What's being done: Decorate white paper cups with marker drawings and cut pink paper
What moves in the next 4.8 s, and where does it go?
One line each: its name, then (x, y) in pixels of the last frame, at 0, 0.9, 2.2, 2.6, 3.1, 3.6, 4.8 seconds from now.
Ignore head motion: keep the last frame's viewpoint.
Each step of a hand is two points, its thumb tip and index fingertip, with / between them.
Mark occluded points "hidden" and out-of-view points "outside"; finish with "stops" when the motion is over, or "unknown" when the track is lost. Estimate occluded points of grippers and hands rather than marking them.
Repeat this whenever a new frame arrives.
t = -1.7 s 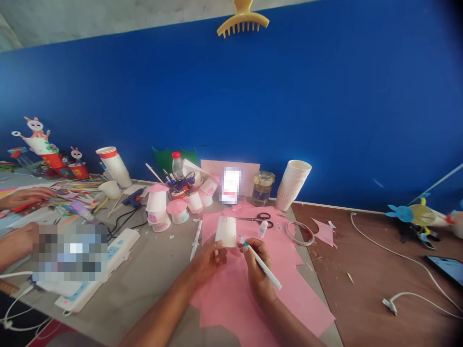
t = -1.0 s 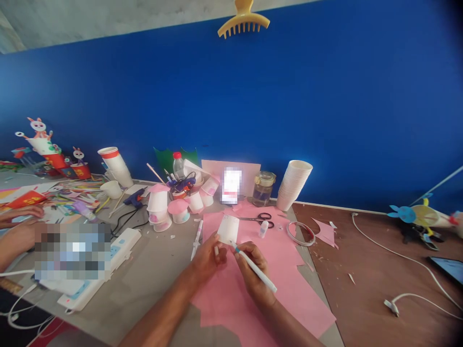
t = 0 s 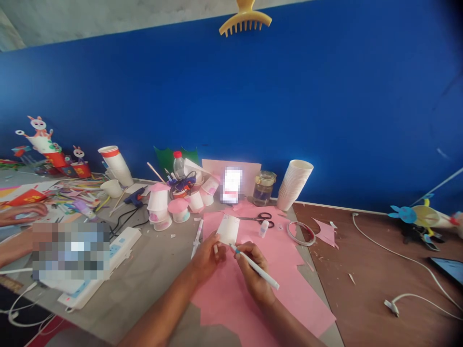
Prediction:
left hand: (221, 234)/(218, 247) (221, 233)/(219, 244) (226, 242)/(228, 240) (226, 242)/(228, 241) (224, 242)/(225, 242) stops

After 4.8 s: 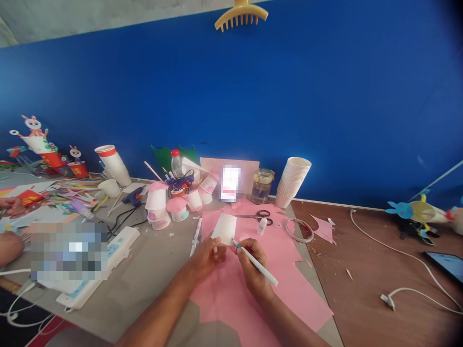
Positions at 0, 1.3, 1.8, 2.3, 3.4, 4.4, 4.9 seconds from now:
right hand: (239, 247)/(240, 248) (238, 250)/(239, 251) (238, 252)/(239, 253) (238, 251)/(239, 252) (240, 246)/(241, 248) (247, 241)/(245, 234) (238, 249)/(240, 235)

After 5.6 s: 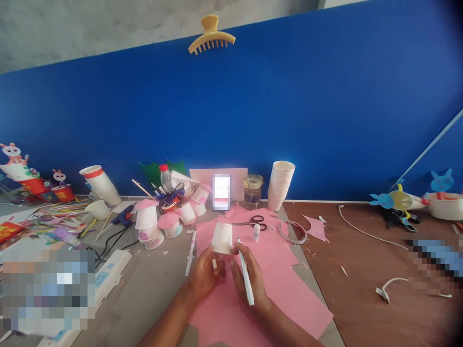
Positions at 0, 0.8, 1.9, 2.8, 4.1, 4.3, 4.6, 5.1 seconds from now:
white paper cup: (222, 238) (221, 238) (211, 236) (212, 239) (220, 237) stops
left hand: (215, 244)/(221, 256) (217, 249)/(227, 253) (204, 242)/(208, 258) (204, 245)/(213, 249) (218, 248)/(224, 247) (219, 248)/(223, 248) (220, 249)/(224, 248) (220, 249)/(225, 252)

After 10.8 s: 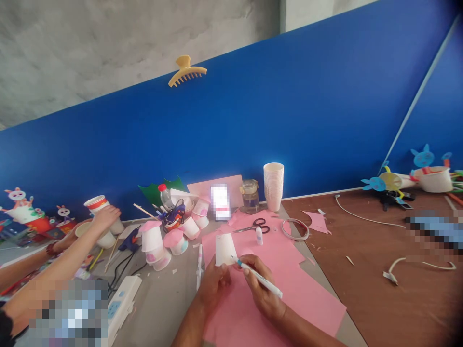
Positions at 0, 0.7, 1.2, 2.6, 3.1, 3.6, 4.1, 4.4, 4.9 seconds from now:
white marker with teal tip: (260, 279) (259, 282) (260, 279) (261, 271) (263, 268) (263, 266) (261, 271) (254, 280) (249, 291)
left hand: (227, 262)/(230, 265) (229, 263)/(229, 264) (228, 262)/(230, 261) (229, 263)/(229, 263) (228, 263)/(229, 263) (227, 263)/(229, 263) (223, 260)/(221, 267) (220, 260)/(220, 270) (212, 252)/(223, 259)
right hand: (246, 267)/(240, 266) (244, 271)/(237, 273) (245, 269)/(240, 272) (247, 261)/(244, 268) (248, 259)/(246, 267) (250, 257)/(248, 264) (250, 260)/(244, 251) (241, 272)/(235, 258) (238, 282)/(234, 262)

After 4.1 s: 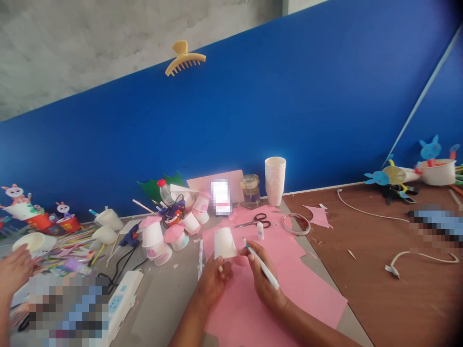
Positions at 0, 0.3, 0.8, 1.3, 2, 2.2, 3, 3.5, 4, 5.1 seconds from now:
white paper cup: (224, 243) (223, 242) (222, 243) (223, 243) (226, 243) (225, 243) (226, 243) (225, 243) (227, 243) (235, 247)
white marker with teal tip: (263, 266) (255, 275) (250, 285) (252, 281) (257, 282) (258, 288) (260, 281) (258, 280) (259, 280) (258, 263)
left hand: (224, 255)/(222, 262) (221, 255)/(221, 265) (213, 247)/(224, 254) (214, 248)/(222, 254) (222, 255)/(223, 260) (225, 256)/(225, 252) (227, 256)/(227, 248) (227, 255)/(228, 249) (228, 256)/(227, 248) (225, 251)/(237, 256)
right hand: (251, 255)/(245, 246) (243, 267)/(236, 254) (239, 277)/(235, 257) (241, 276)/(237, 255) (244, 270)/(236, 260) (242, 274)/(231, 267) (245, 267)/(236, 264) (245, 266)/(238, 265) (245, 264)/(238, 262) (246, 253)/(245, 239)

